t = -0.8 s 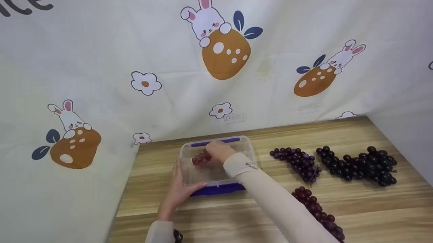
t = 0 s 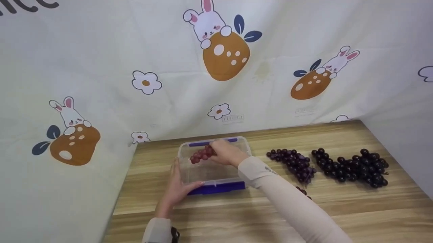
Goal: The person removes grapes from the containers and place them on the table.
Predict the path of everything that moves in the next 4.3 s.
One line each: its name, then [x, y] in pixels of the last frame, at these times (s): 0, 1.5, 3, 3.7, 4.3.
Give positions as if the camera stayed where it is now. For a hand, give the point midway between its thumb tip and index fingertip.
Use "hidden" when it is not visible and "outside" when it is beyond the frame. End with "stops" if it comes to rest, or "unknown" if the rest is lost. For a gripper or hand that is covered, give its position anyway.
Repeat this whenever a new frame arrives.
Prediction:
small bunch of light red grapes: [206, 154] [223, 148] [290, 158] [321, 174] [340, 183]
right hand: [210, 158] [225, 151] [294, 164] [328, 179] [347, 191]

